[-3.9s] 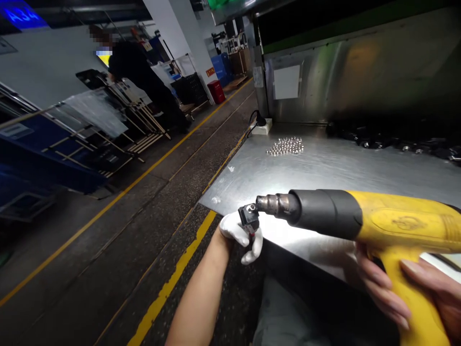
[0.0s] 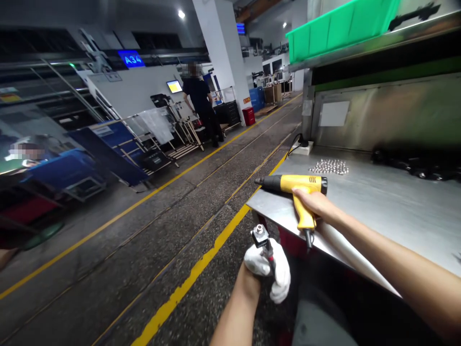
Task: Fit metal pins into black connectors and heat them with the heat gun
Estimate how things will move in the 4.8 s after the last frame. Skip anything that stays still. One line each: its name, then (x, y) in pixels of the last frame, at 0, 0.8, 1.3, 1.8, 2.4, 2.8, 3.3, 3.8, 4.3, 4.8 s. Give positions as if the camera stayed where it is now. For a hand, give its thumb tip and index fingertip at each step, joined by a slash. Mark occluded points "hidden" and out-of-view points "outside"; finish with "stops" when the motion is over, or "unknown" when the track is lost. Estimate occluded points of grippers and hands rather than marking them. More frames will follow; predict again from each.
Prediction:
red and black handled pliers: (269, 254) (329, 243) (432, 204) (437, 201) (427, 211) (425, 211) (428, 214) (425, 217) (427, 219) (429, 221)
black connector: (260, 235) (320, 222) (456, 186) outside (452, 227) (447, 227) (447, 230) (442, 234) (446, 237) (445, 240)
small metal insert pin: (259, 230) (320, 217) outside outside (460, 231) (456, 232) (456, 237) (451, 242) (454, 244) (454, 248)
left hand: (261, 271)/(270, 287) (332, 258)/(331, 263) (454, 204)/(429, 217) (456, 208)/(439, 201) (433, 219)/(430, 209) (427, 219)/(428, 209) (429, 220)/(434, 215) (422, 223)/(434, 216) (429, 226)/(434, 219) (429, 227)/(435, 220)

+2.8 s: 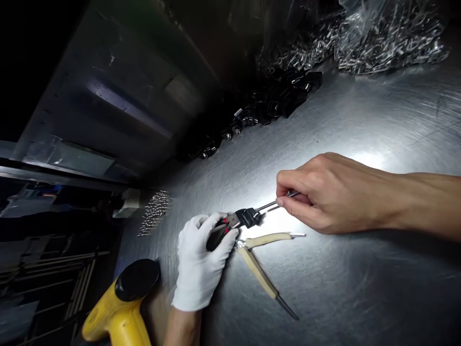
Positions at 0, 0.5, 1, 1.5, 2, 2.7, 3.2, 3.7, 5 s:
red and black handled pliers: (223, 226) (225, 229) (228, 232) (229, 233) (232, 234) (234, 237) (234, 236) (232, 233) (229, 234)
black connector: (248, 217) (249, 222) (251, 228) (254, 229) (256, 232) (258, 235) (259, 235) (253, 223) (246, 217)
small metal insert pin: (256, 214) (258, 221) (260, 227) (263, 229) (265, 232) (267, 235) (268, 233) (261, 221) (253, 216)
metal hex key: (282, 200) (281, 207) (284, 211) (288, 212) (292, 212) (289, 211) (291, 210) (280, 211) (270, 212)
left hand: (230, 231)/(225, 218) (232, 233)/(230, 222) (233, 238)/(232, 222) (236, 238)/(235, 225) (237, 239)/(235, 225) (240, 241)/(237, 228) (240, 241)/(237, 228) (238, 238)/(233, 231) (237, 238)/(231, 243)
right hand: (287, 196)/(291, 204) (286, 205)/(295, 208) (288, 211)/(298, 212) (284, 220)/(305, 217) (282, 226)/(306, 216) (281, 228)/(303, 215) (281, 230)/(303, 214) (288, 218)/(295, 212) (278, 209)/(288, 212)

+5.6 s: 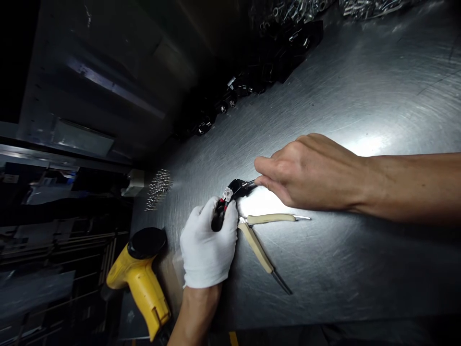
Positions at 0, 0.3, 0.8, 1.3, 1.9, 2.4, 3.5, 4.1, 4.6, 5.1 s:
red and black handled pliers: (223, 203) (223, 201) (223, 203) (219, 212) (227, 214) (226, 213) (220, 208) (232, 199) (214, 199) outside
black connector: (238, 188) (237, 185) (238, 187) (237, 199) (252, 213) (248, 211) (244, 199) (255, 185) (230, 179) outside
small metal insert pin: (245, 186) (244, 179) (246, 183) (248, 195) (262, 211) (257, 209) (254, 193) (267, 181) (266, 176) (275, 171)
metal hex key: (261, 181) (261, 175) (261, 176) (262, 181) (280, 192) (280, 185) (276, 177) (278, 186) (291, 161) (290, 171)
left hand: (230, 206)/(225, 209) (230, 205)/(225, 213) (229, 207)/(224, 210) (217, 213)/(218, 214) (222, 215)/(224, 217) (222, 214)/(226, 214) (213, 210)/(215, 214) (224, 204)/(220, 206) (219, 207)/(213, 213) outside
right hand: (266, 175)/(277, 181) (265, 173)/(276, 180) (265, 172)/(280, 177) (263, 178)/(280, 178) (276, 198)/(289, 187) (270, 198)/(287, 185) (263, 191)/(293, 180) (277, 182)/(292, 184) (274, 176)/(298, 169) (283, 166)/(303, 150)

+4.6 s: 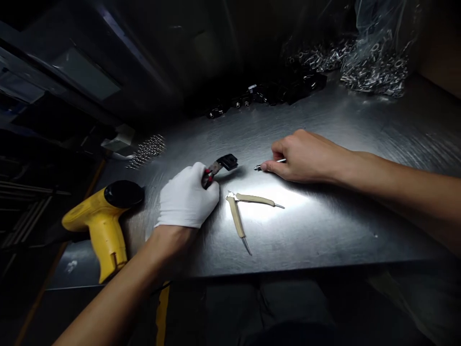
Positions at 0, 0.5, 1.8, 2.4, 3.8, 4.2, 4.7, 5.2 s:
red and black handled pliers: (210, 173) (410, 343) outside (441, 318) outside (177, 212) (214, 161) (239, 147)
black connector: (228, 161) outside hidden hidden hidden hidden hidden hidden
small metal insert pin: (258, 167) (264, 165) (258, 163) (258, 156) stops
metal hex key: (279, 161) (275, 166) (272, 162) (292, 156) hidden (318, 163) (328, 166) (340, 169)
left hand: (211, 181)/(206, 183) outside outside (430, 324)/(448, 325) outside (172, 235)/(183, 219) (195, 170)/(204, 157) (212, 137)/(226, 134)
right hand: (265, 168)/(282, 169) (273, 162)/(290, 155) (276, 156)/(277, 152) (288, 154)/(275, 153) unknown

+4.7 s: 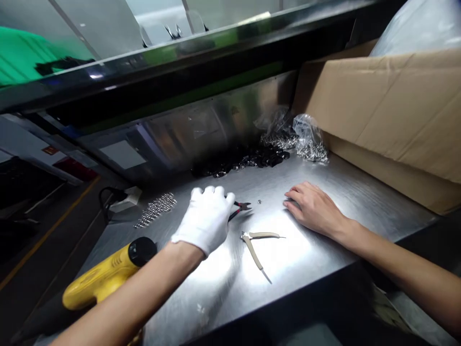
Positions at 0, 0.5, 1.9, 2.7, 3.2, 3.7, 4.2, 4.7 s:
red and black handled pliers: (236, 209) (250, 197) (259, 195) (234, 204) (214, 284) (229, 331) stops
small metal insert pin: (259, 202) (259, 203) (260, 203) (247, 193) (214, 246) (236, 283) (240, 281) (240, 280)
beige handled pliers: (257, 243) (257, 243) (257, 243) (257, 243) (271, 242) (247, 278) (241, 286) (241, 284)
left hand: (225, 216)/(229, 206) (235, 193)/(241, 190) (247, 185)/(252, 188) (234, 208)/(233, 208) (208, 283)/(233, 296) (222, 327)/(247, 336) stops
right hand: (286, 205)/(285, 201) (292, 221)/(289, 223) (293, 222)/(288, 221) (259, 283)/(260, 234) (270, 241)/(270, 256) (228, 294)/(255, 298) (221, 304)/(250, 310) (223, 292)/(250, 311)

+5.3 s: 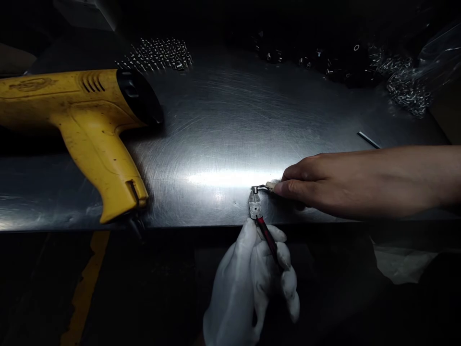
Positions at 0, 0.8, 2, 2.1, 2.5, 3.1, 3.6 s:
beige handled pliers: (282, 187) (277, 188) (275, 185) stops
left hand: (249, 219)/(284, 234) (247, 217)/(286, 240) (252, 218)/(287, 241) (253, 218)/(287, 240) (251, 217)/(288, 240) (247, 218)/(288, 245) (248, 218)/(290, 246)
right hand: (276, 185)/(308, 217) (276, 191)/(312, 215) (263, 184)/(298, 205) (261, 186)/(301, 207) (259, 187)/(303, 209) (269, 191)/(301, 209) (273, 193)/(292, 210)

